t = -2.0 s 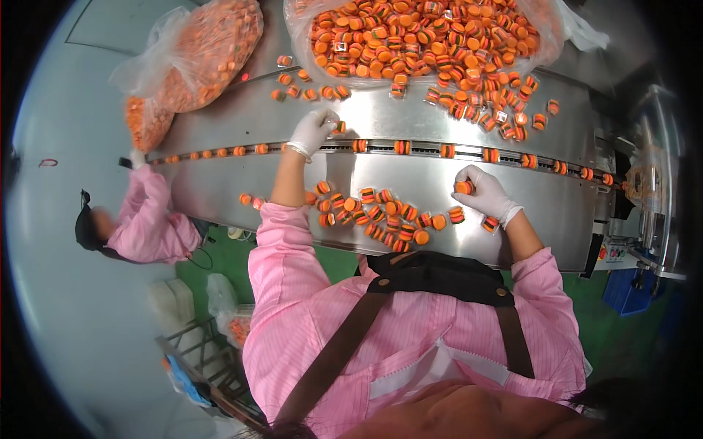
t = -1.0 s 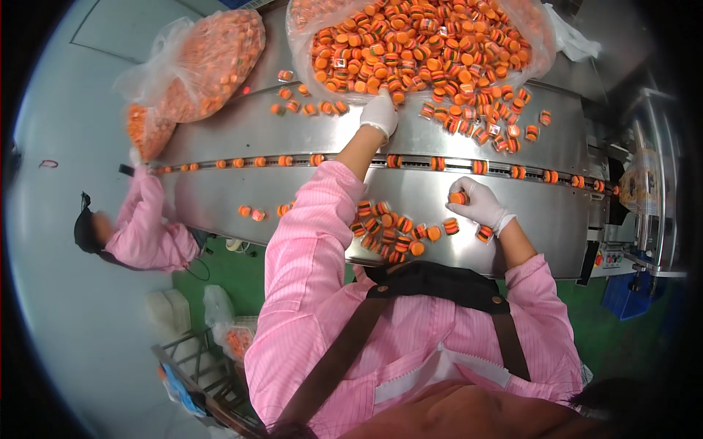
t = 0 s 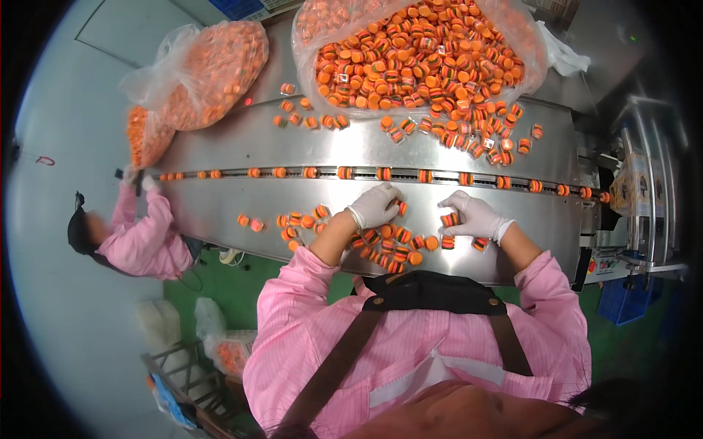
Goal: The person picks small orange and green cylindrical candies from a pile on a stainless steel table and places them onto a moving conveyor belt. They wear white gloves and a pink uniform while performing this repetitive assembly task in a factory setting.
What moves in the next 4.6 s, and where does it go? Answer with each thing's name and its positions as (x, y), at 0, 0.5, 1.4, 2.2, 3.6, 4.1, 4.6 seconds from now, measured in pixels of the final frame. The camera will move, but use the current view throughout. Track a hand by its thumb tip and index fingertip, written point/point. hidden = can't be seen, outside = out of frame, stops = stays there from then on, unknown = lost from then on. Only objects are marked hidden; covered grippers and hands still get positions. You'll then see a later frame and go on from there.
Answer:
orange burger-shaped candy: (450, 219) (451, 223) (451, 223) (451, 223) (451, 223) (455, 224) (416, 173)
orange burger-shaped candy: (400, 207) (412, 211) (428, 223) (365, 180) (490, 181) stops
orange burger-shaped candy: hidden hidden hidden (468, 17) (474, 218) (486, 220) (487, 217)
orange burger-shaped candy: hidden hidden hidden hidden (342, 177) (406, 175) (406, 175)
left hand: (396, 207)/(399, 199) (402, 210)/(404, 202) (414, 219)/(422, 213) (356, 176)/(352, 170) (351, 184)/(349, 176) (448, 229)/(453, 217) (412, 180)/(412, 173)
right hand: (447, 229)/(446, 204) (463, 37)/(470, 24) (466, 26)/(461, 17) (464, 27)/(464, 16) (476, 229)/(468, 218) (488, 231)/(479, 219) (490, 228)/(482, 214)

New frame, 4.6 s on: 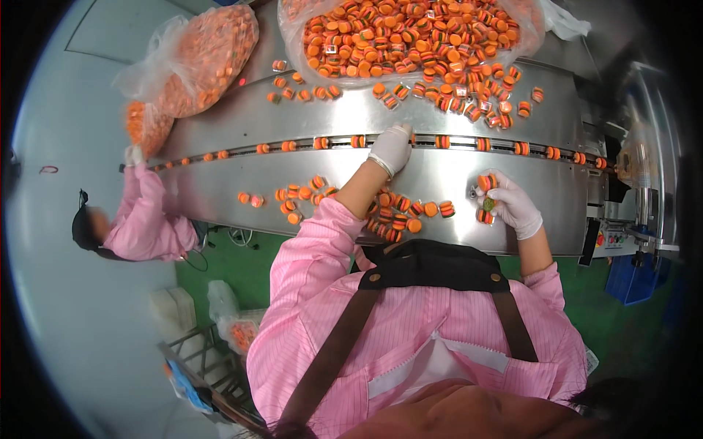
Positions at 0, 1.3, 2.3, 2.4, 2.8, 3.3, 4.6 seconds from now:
orange burger-shaped candy: (412, 138) (498, 145) hidden hidden hidden hidden hidden
orange burger-shaped candy: (487, 182) (463, 180) (428, 182) (425, 181) (341, 134) hidden (465, 142)
green and orange candy: (489, 203) (465, 200) (434, 203) (430, 203) (433, 191) (437, 178) (428, 178)
orange burger-shaped candy: hidden (317, 142) (408, 140) (408, 140) (408, 140) (408, 140) hidden
left hand: (410, 146)/(409, 140) (313, 137)/(314, 137) (429, 190)/(426, 183) (424, 193)/(421, 186) (345, 148)/(339, 146) (346, 149)/(342, 141) (435, 183)/(428, 170)
right hand: (490, 193)/(482, 179) (468, 188)/(457, 174) (440, 195)/(425, 172) (439, 196)/(423, 173) (444, 186)/(429, 172) (453, 175)/(437, 163) (430, 184)/(428, 159)

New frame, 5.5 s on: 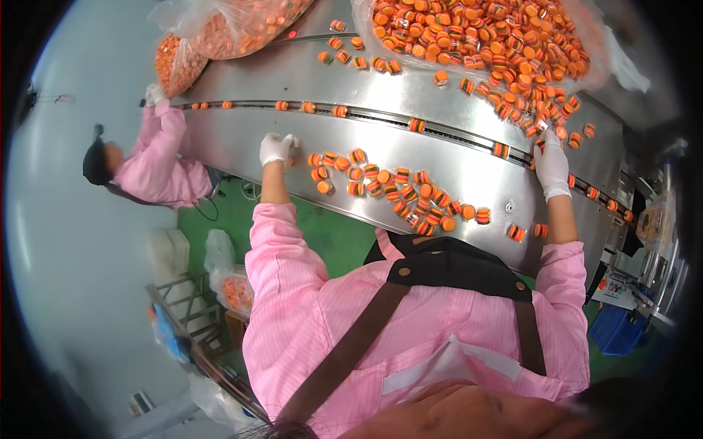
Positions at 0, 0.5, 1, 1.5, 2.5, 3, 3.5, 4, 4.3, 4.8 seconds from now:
orange burger-shaped candy: (540, 143) (521, 156) (531, 160) (560, 176) (560, 176) hidden hidden hidden hidden hidden
orange burger-shaped candy: (315, 160) (315, 160) (312, 138) (345, 112) (440, 132) (440, 132) (440, 132) (440, 132) hidden hidden
orange burger-shaped candy: hidden hidden hidden hidden (409, 125) (437, 130) hidden hidden hidden hidden
orange burger-shaped candy: (482, 216) (482, 216) (482, 216) (482, 216) (480, 217) (485, 212) (462, 134) hidden hidden hidden
orange burger-shaped candy: (358, 156) (358, 156) (358, 156) (358, 156) (357, 156) (356, 156) (363, 139) (401, 123) (411, 127) (411, 127)
orange burger-shaped candy: (440, 77) (440, 77) (440, 77) (440, 77) (440, 77) (440, 77) (440, 77) (440, 77) (413, 81) (369, 90)
orange burger-shaped candy: (467, 86) (467, 86) (467, 86) (467, 86) (467, 86) (467, 86) (467, 86) (467, 86) (467, 117) (465, 174)
left hand: (288, 137)/(277, 136) (321, 157)/(306, 152) (318, 142)/(310, 135) (337, 108)/(338, 107) (401, 128)/(408, 121) (360, 146)/(359, 135) (367, 144)/(363, 133) (397, 116)/(397, 104) (432, 87)/(446, 83) (366, 93)/(371, 83)
right hand: (539, 147)/(546, 136) (522, 164)/(523, 149) (516, 181)/(522, 167) (509, 199)/(514, 188) (475, 224)/(476, 205) (481, 217)/(481, 204) (459, 138)/(465, 129) (478, 119)/(481, 105) (460, 94)/(461, 82) (457, 178)/(465, 169)

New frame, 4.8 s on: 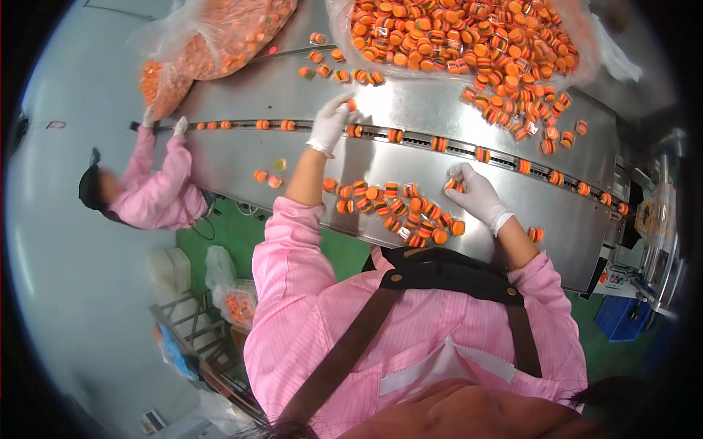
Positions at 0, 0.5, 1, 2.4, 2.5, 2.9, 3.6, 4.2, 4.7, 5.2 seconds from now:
orange burger-shaped candy: (350, 105) (346, 126) (387, 134) hidden hidden hidden hidden hidden hidden hidden
orange burger-shaped candy: (454, 184) (451, 194) (453, 193) (451, 193) (451, 193) (452, 192) (453, 187) (448, 201) stops
orange burger-shaped candy: hidden hidden (360, 187) (323, 159) (326, 158) (352, 170) (370, 169) (369, 178) (372, 177) (386, 137)
left hand: (348, 108)/(352, 96) (353, 131)/(347, 125) (361, 201)/(365, 184) (325, 164)/(314, 157) (329, 165)/(319, 156) (361, 178)/(349, 166) (376, 174)/(370, 160) (376, 180)/(373, 166) (377, 180)/(374, 162) (390, 144)/(385, 134)
right hand: (447, 188)/(454, 178) (445, 199)/(451, 189) (445, 197)/(451, 186) (445, 198)/(450, 185) (445, 199)/(450, 186) (446, 198)/(451, 185) (447, 194)/(450, 184) (536, 57)/(536, 41) (527, 17)/(535, 4) (525, 15)/(537, 6)

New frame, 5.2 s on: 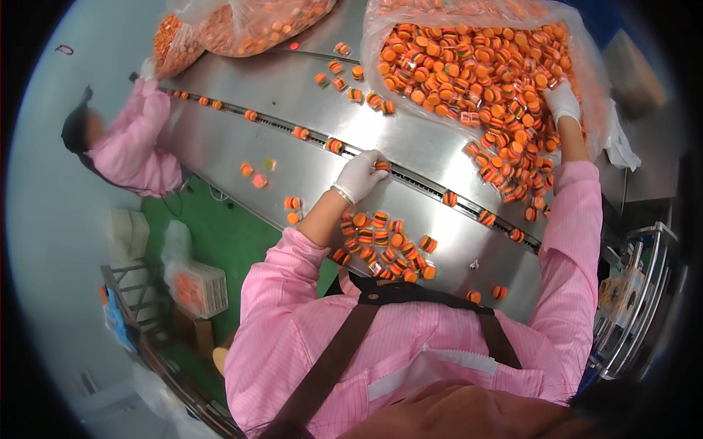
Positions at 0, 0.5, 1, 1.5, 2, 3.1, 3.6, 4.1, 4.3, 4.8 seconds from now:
orange burger-shaped candy: (382, 166) (418, 179) (442, 195) (442, 195) (442, 195) hidden hidden hidden hidden hidden
orange burger-shaped candy: (552, 83) (539, 166) (504, 225) (511, 231) hidden hidden hidden hidden hidden hidden
orange burger-shaped candy: hidden hidden hidden (492, 159) (389, 140) hidden hidden hidden hidden hidden
orange burger-shaped candy: hidden hidden hidden (528, 210) (527, 210) (476, 213) hidden hidden hidden hidden
orange burger-shaped candy: hidden hidden hidden hidden hidden (479, 163) (466, 161) (341, 163) (348, 173) (369, 180)
orange burger-shaped candy: hidden hidden hidden hidden hidden hidden (495, 180) (506, 197) (479, 224) (462, 236)
left hand: (384, 174)/(382, 164) (423, 181)/(424, 170) (479, 173)/(490, 165) (477, 177)/(483, 169) (389, 141)/(390, 130) (481, 173)/(477, 154) (465, 167)/(466, 158) (343, 165)/(348, 153) (347, 175)/(351, 164) (367, 183)/(367, 171)
right hand: (548, 88)/(562, 82) (544, 169)/(536, 153) (499, 225)/(509, 223) (526, 215)/(538, 209) (521, 212)/(530, 220) (480, 212)/(492, 206) (493, 198)/(503, 185) (497, 202)/(500, 194) (474, 230)/(477, 220) (459, 241)/(464, 233)

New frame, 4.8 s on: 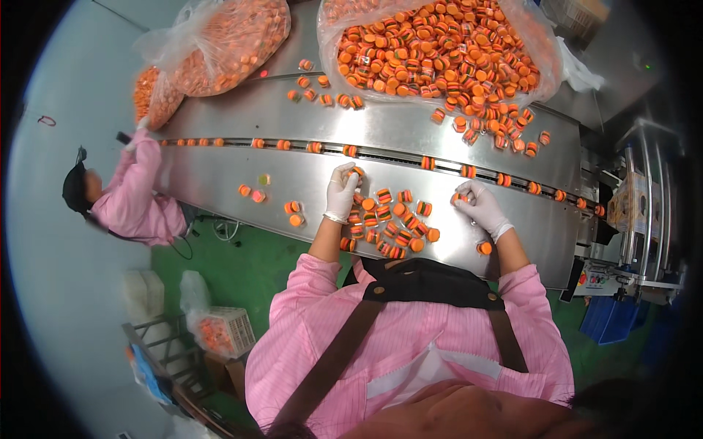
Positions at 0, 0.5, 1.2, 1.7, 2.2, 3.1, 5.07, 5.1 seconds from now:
orange burger-shaped candy: (457, 199) (446, 165) hidden hidden hidden hidden hidden hidden
orange burger-shaped candy: hidden hidden (472, 140) (395, 131) hidden hidden hidden hidden
orange burger-shaped candy: hidden hidden hidden (436, 115) (436, 115) (392, 125) (358, 109) (357, 109)
right hand: (455, 204)/(458, 196) (449, 160)/(456, 155) (473, 151)/(474, 139) (397, 130)/(394, 125) (393, 128)/(393, 117) (397, 126)/(396, 119) (365, 115)/(359, 104) (365, 116)/(360, 104)

